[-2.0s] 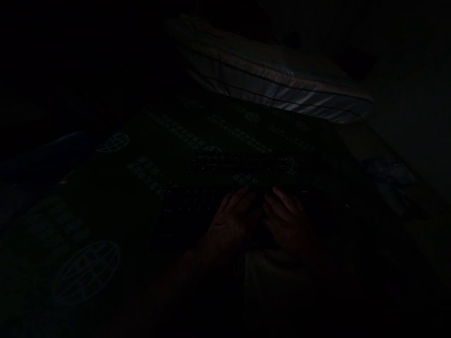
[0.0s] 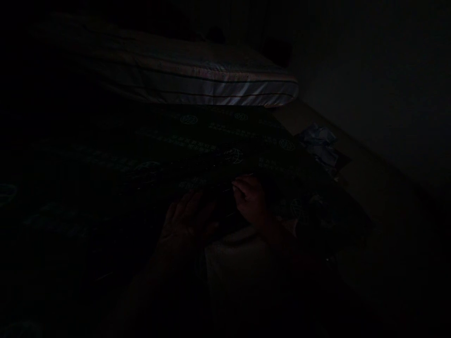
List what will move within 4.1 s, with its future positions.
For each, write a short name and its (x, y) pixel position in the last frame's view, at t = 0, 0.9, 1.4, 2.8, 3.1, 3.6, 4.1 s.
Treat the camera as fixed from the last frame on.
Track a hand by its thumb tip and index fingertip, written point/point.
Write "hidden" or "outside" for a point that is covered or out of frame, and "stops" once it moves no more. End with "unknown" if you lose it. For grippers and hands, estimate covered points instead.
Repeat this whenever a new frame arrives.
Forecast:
left hand: (213, 221)/(213, 204) (212, 224)/(212, 207) (213, 226)/(213, 207) (213, 227)/(212, 208) (211, 228)/(211, 209) (209, 227)/(211, 210) (205, 228)/(211, 209)
right hand: (235, 187)/(228, 186) (232, 193)/(224, 190) (233, 192)/(226, 190) (260, 178)/(259, 175) (260, 178)/(258, 176) (258, 179)/(256, 177) (234, 162)/(231, 162)

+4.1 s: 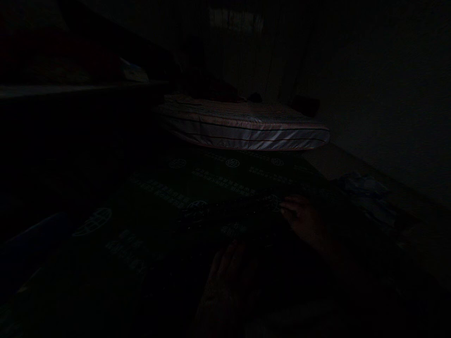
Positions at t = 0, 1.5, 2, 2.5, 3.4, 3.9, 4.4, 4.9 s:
right hand: (283, 210)/(277, 208) (259, 193)/(257, 192) (260, 189)/(256, 187) (258, 191)/(257, 191) (273, 252)/(267, 252) (271, 257)/(266, 258) stops

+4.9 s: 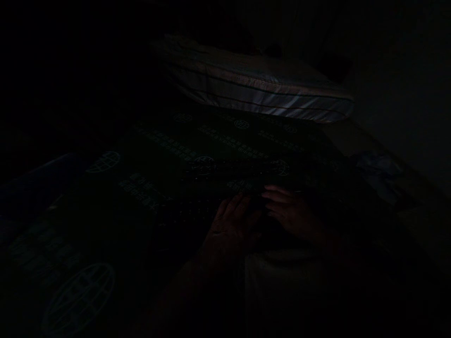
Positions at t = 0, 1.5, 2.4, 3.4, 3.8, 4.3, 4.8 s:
right hand: (270, 211)/(261, 211) (267, 221)/(262, 213) (275, 214)/(270, 204) (314, 203)/(312, 197) stops

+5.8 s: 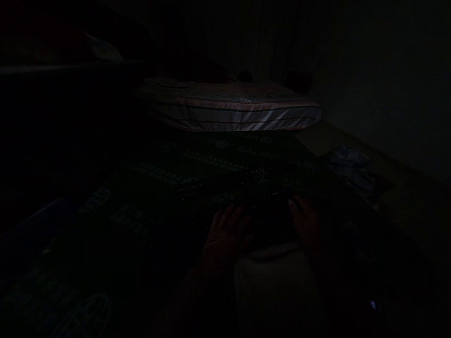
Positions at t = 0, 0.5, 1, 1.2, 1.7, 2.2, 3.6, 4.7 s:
right hand: (291, 202)/(290, 198) (291, 203)/(290, 198) (290, 203)/(290, 199) (290, 203)/(290, 200) (290, 202)/(290, 198) (263, 168)/(259, 167) (251, 167)/(245, 161) (269, 221)/(258, 206)

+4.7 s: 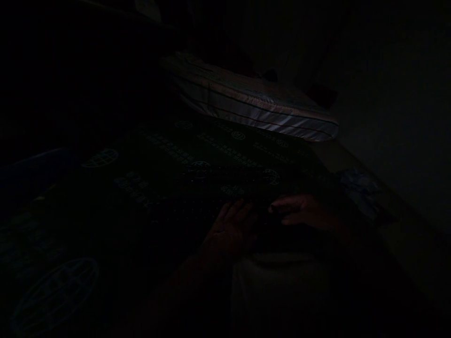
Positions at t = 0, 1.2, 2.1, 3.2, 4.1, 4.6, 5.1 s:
small black keycap: (272, 209) (272, 203) (273, 204) (273, 205) (280, 210) (282, 208) (285, 207)
left hand: (257, 237)/(257, 216) (259, 239)/(260, 219) (269, 238)/(266, 218) (272, 236)/(265, 216) stops
right hand: (282, 224)/(271, 206) (278, 225)/(271, 210) (278, 221)/(273, 207) (281, 219)/(275, 204) (284, 215)/(277, 204) (285, 216)/(279, 202) (288, 215)/(283, 201)

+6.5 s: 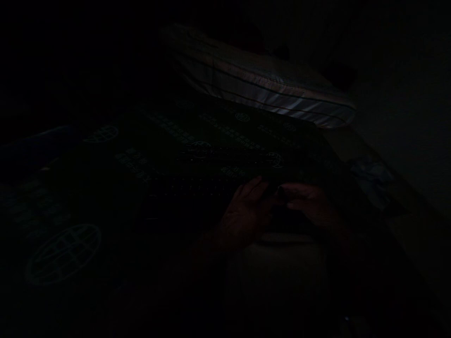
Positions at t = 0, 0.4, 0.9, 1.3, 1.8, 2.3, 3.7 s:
left hand: (270, 214)/(277, 198) (278, 224)/(281, 200) (255, 216)/(262, 202) (235, 211)/(236, 201) (237, 214)/(238, 202) (236, 215)/(238, 205) (266, 219)/(268, 201)
right hand: (284, 206)/(281, 188) (282, 206)/(278, 189) (276, 204)/(273, 190) (272, 205)/(264, 194) (271, 206)/(261, 197) (272, 206)/(262, 199) (271, 205)/(264, 203)

